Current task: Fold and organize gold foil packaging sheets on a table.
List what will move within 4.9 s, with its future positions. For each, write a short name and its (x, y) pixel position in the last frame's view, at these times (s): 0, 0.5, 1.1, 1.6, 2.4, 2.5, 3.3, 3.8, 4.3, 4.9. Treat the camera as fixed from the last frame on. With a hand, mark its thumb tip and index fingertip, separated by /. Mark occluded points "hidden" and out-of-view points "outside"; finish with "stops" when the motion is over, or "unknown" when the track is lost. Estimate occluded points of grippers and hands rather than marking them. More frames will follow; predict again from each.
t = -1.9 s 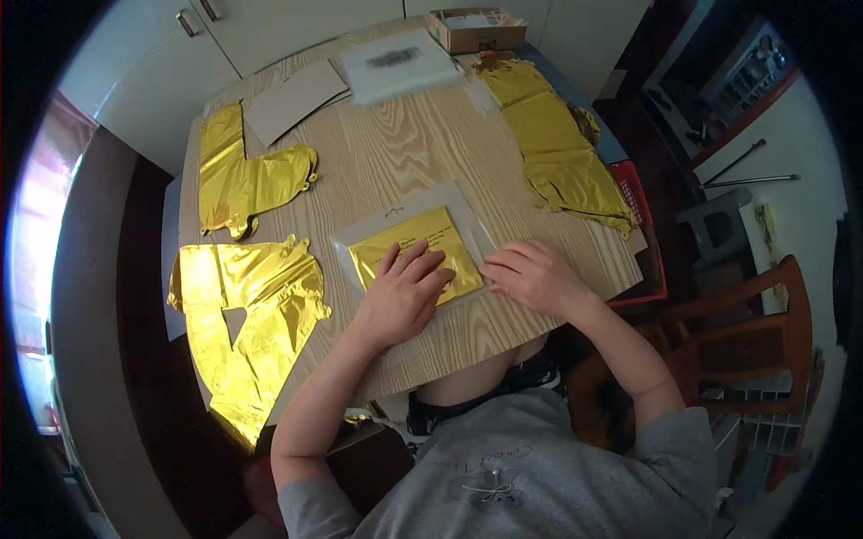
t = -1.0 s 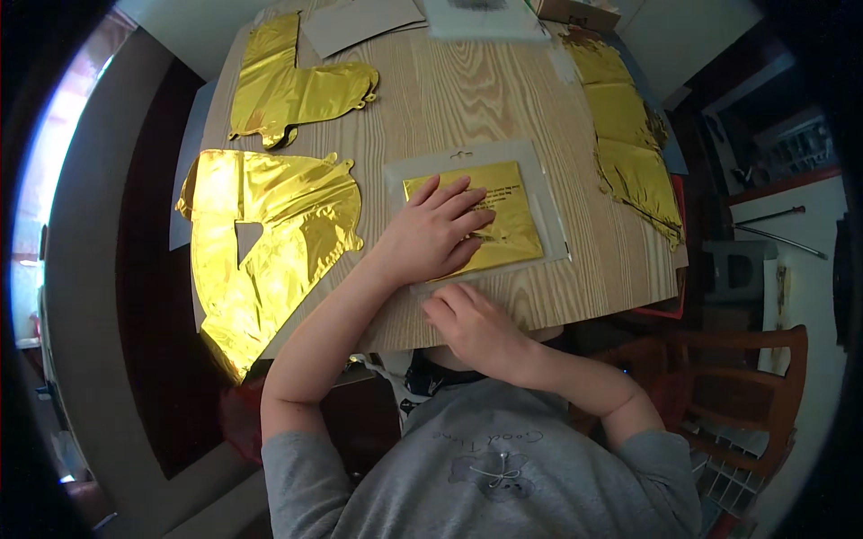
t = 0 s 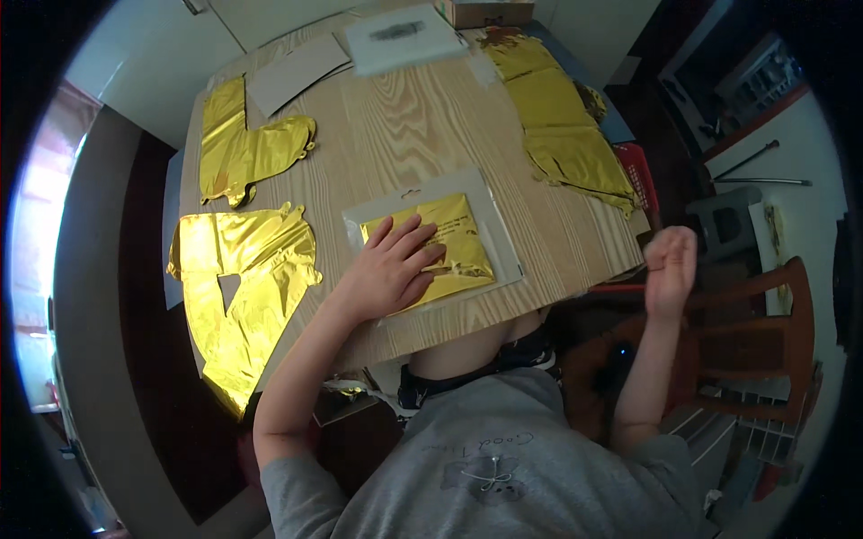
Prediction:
clear packet with folded gold foil: (431, 249) (433, 263) (432, 274) (437, 275) (437, 274) (437, 274) (436, 267) (435, 267) (437, 269) (444, 289)
left hand: (426, 276)/(438, 248) (399, 359)/(397, 315) (392, 354)/(391, 343) (391, 347)/(386, 345) (384, 332)/(374, 345) (384, 331)/(374, 344) (472, 345)/(462, 303) (445, 352)/(417, 306) (445, 353)/(418, 306) (393, 351)/(365, 317)
right hand: (670, 237)/(661, 242) (535, 333)/(526, 288) (523, 315)/(524, 295) (523, 304)/(533, 299) (523, 296)/(531, 296) (523, 297)/(531, 295) (507, 317)/(490, 297) (519, 309)/(501, 294) (534, 306)/(519, 290) (549, 328)/(541, 316)

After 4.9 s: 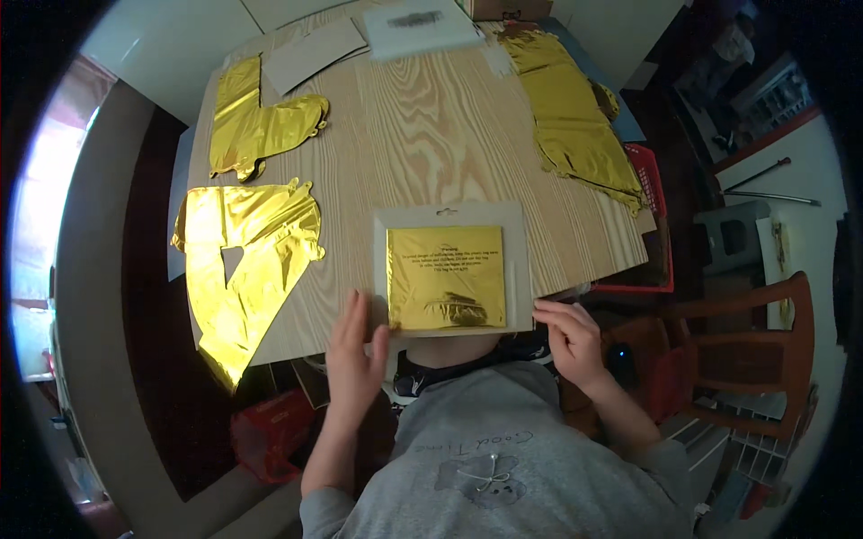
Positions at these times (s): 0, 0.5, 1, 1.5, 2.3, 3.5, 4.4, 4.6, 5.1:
clear packet with folded gold foil: (446, 272) (444, 273) (431, 247) (440, 255) (656, 320) (653, 242) (662, 242) (662, 242) hidden
left hand: (391, 332)/(365, 296) (374, 291)/(364, 262) (350, 273)/(340, 232) (368, 280)/(364, 262) (562, 378)/(587, 361) (495, 370)/(509, 354) (519, 364)/(530, 341) (532, 366)/(534, 341) (404, 373)/(418, 375)
right hand: (550, 319)/(543, 306) (533, 311)/(525, 307) (501, 265)/(515, 226) (504, 257)/(507, 239) (649, 355)/(651, 338) (656, 257)/(660, 255) (592, 290)/(597, 294) (551, 341)/(555, 350) (443, 365)/(451, 372)

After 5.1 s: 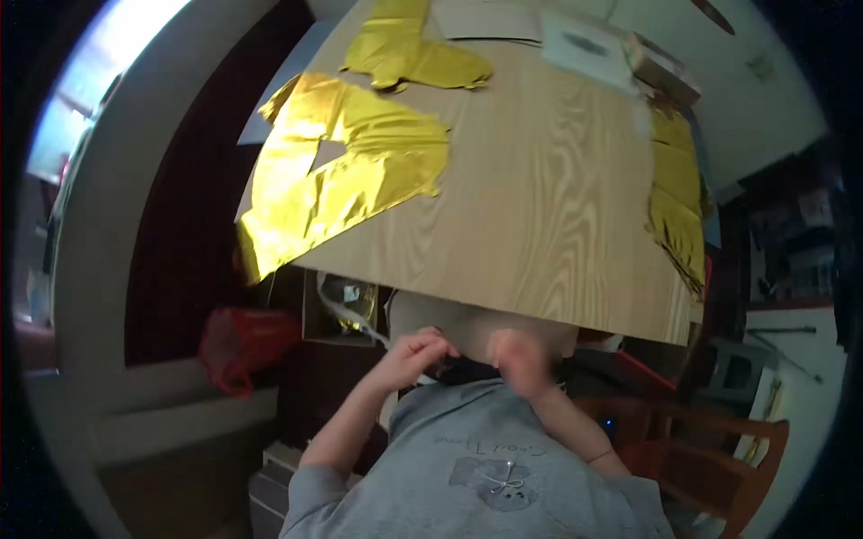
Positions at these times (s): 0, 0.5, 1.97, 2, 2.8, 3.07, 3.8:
gold foil letter A balloon: (367, 155) (367, 155) (353, 130) (346, 125) (254, 132) (226, 109) (154, 122)
left hand: (443, 345)/(452, 354) (338, 320)/(335, 328) (347, 153)/(345, 150) (333, 148)/(333, 146) (167, 106)/(169, 115) (145, 108)/(144, 116) (64, 149)/(61, 168)
right hand: (497, 352)/(498, 363) (466, 382)/(466, 374) (413, 148)/(422, 101) (410, 157)/(414, 112) (400, 181)/(399, 146) stops

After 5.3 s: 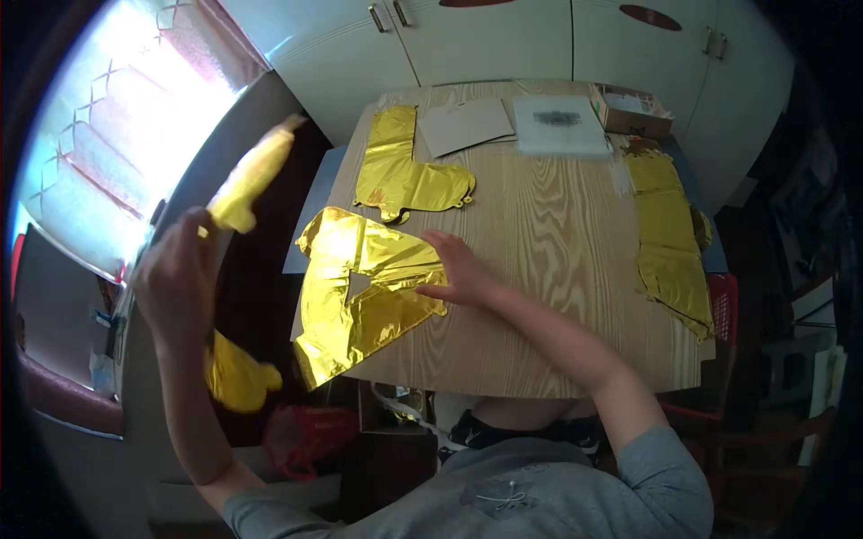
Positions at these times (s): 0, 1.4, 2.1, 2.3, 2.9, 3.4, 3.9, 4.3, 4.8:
gold foil letter A balloon: (232, 216) (599, 252) stops
gold foil balloon with red valve dot: (666, 236) (666, 236) (669, 227) (666, 224) (664, 225) (673, 218) (678, 211) (711, 193) (800, 197)
left hand: (204, 229)/(200, 223) (525, 241)/(516, 196) (639, 285)/(643, 269) (639, 289)/(643, 277) (652, 265)/(641, 263) (670, 254)/(668, 242) (671, 258)/(672, 215) stops
right hand: (421, 289)/(424, 235) (655, 285)/(664, 265) (665, 268)/(666, 269) (668, 266)/(668, 268) (676, 262)/(676, 266) (696, 259)/(689, 262) (706, 243)/(702, 247) (760, 193)/(751, 195) unknown

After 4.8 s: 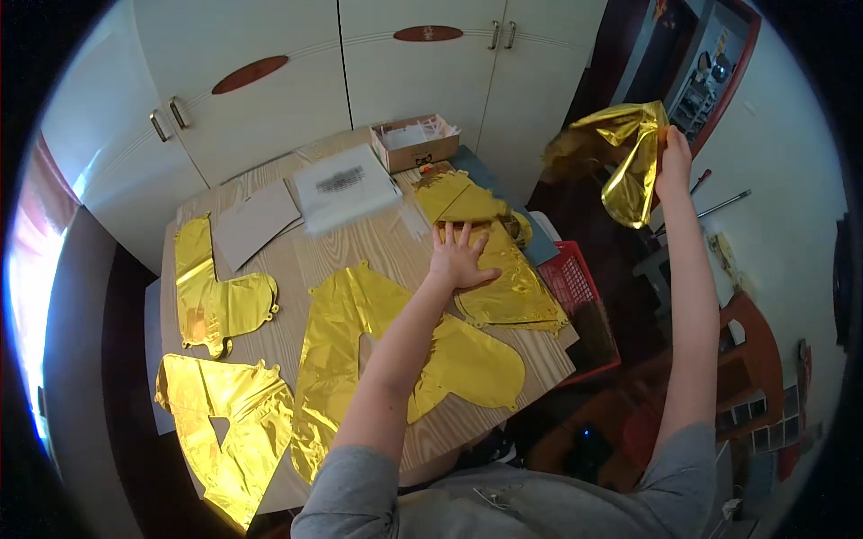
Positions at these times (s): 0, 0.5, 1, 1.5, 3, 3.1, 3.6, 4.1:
gold foil balloon with red valve dot: (623, 151) (644, 264) (604, 308) (606, 297) (404, 367) (400, 366) (401, 362) (401, 358)
left hand: (499, 272)/(485, 232) (464, 226)/(458, 208) (391, 224)/(381, 218) (404, 230)/(394, 230) (336, 339)/(320, 311) (361, 357)/(342, 319) (389, 383)/(366, 330) (382, 371)/(369, 327)
right hand: (674, 128)/(662, 126) (695, 257)/(685, 259) (656, 311)/(648, 313) (635, 278)/(628, 277) (439, 465)/(414, 426) (446, 428)/(428, 392) (470, 391)/(461, 351) (471, 395)/(460, 355)

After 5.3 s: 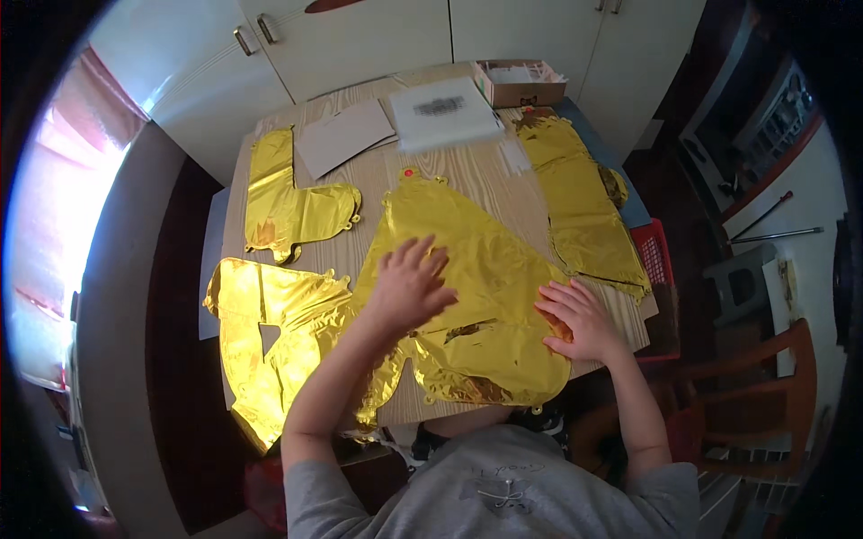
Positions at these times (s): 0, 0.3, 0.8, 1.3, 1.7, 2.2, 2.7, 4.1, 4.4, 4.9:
left hand: (444, 291)/(436, 247) (342, 234)/(330, 215) (334, 221)/(331, 222) (328, 228)/(330, 217) (325, 222)/(326, 217) (327, 219)/(326, 216) (314, 212)/(314, 211) (316, 218)/(307, 210) (323, 219)/(310, 208) (325, 217)/(317, 207)
right hand: (547, 340)/(542, 303) (539, 325)/(534, 294) (357, 220)/(347, 205) (350, 215)/(348, 212) (344, 212)/(347, 207) (339, 211)/(342, 206) (344, 222)/(344, 217) (341, 211)/(341, 204) (339, 207)/(340, 201) (329, 206)/(333, 197)

